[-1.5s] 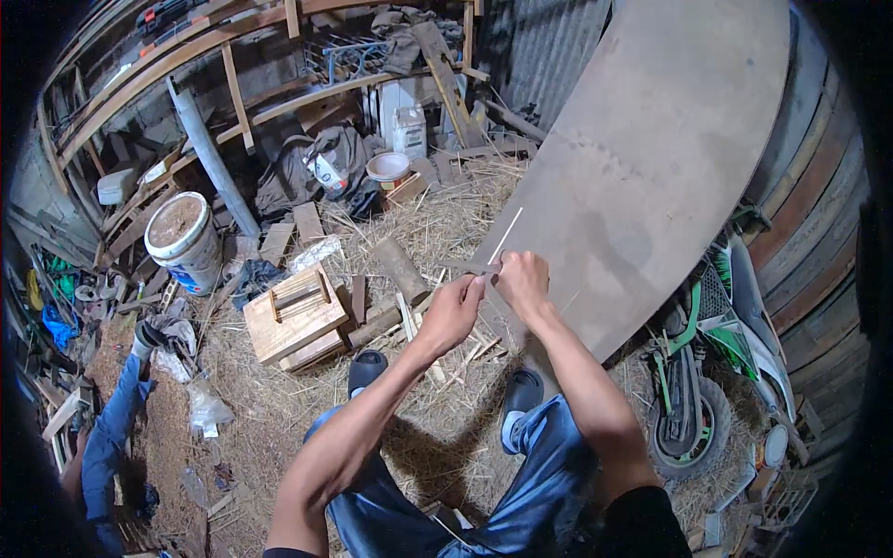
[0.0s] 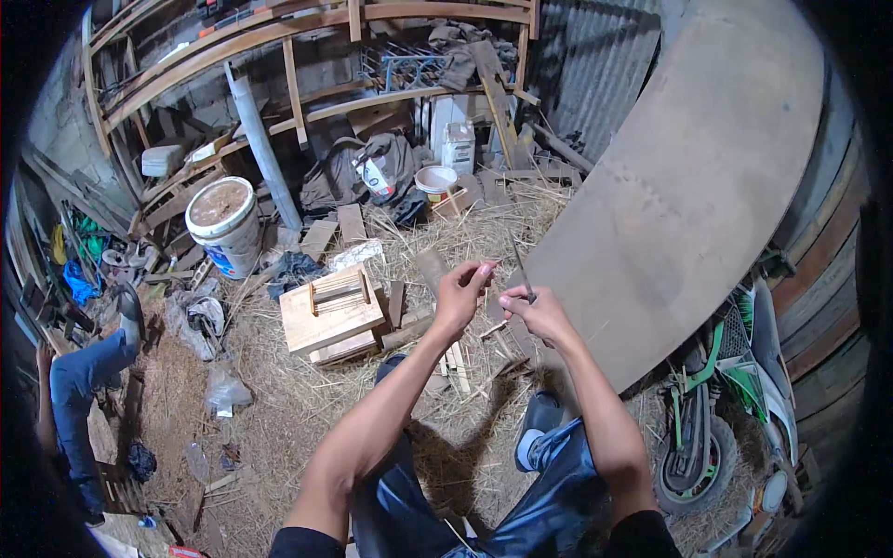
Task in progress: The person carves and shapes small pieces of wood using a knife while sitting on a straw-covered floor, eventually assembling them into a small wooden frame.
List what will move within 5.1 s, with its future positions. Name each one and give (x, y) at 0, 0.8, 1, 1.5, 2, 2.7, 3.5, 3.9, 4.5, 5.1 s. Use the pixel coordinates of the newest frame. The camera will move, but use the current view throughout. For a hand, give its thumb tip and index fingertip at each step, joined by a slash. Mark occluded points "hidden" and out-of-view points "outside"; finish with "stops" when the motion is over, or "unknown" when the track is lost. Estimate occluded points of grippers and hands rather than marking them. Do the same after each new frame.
thin wooden stick: (491, 266) (533, 253) (541, 252) (538, 257) (537, 288) (535, 258) (556, 305) (534, 264) (543, 272) (541, 288)
carving knife: (523, 272) (530, 269) (514, 294) (535, 281) (557, 273) (505, 298) (524, 292) (533, 289) (537, 286) (563, 274)
left hand: (491, 270)/(496, 269) (508, 296)/(514, 306) (516, 299)/(521, 309) (525, 301)/(527, 312) (517, 320)/(516, 332) (508, 302)/(508, 308) (516, 333)/(514, 337) (507, 308)/(510, 318) (519, 309)/(519, 320) (518, 319)/(518, 332)
right hand: (508, 300)/(505, 301) (542, 281)/(540, 273) (527, 298)/(526, 296) (556, 282)/(556, 284) (569, 282)/(569, 284) (513, 302)/(529, 302) (603, 286)/(606, 290) (535, 294)/(542, 297) (541, 296)/(545, 297) (569, 287)/(568, 291)

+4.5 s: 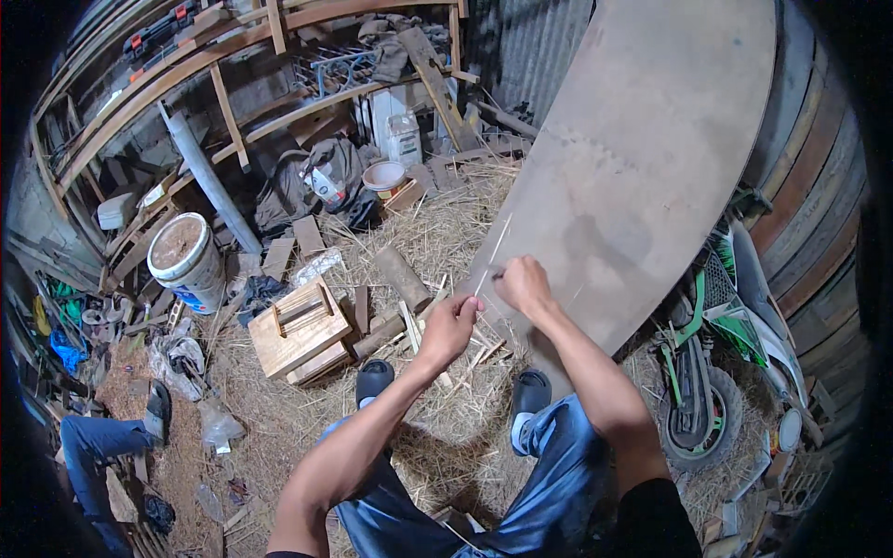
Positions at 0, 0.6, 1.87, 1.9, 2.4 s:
carving knife: (494, 268) (520, 251) (504, 255) (506, 257) (512, 254)
right hand: (500, 277)/(504, 278) (529, 263)/(529, 267) (503, 273)/(506, 276) (510, 270)/(513, 274) (521, 267)/(524, 268)

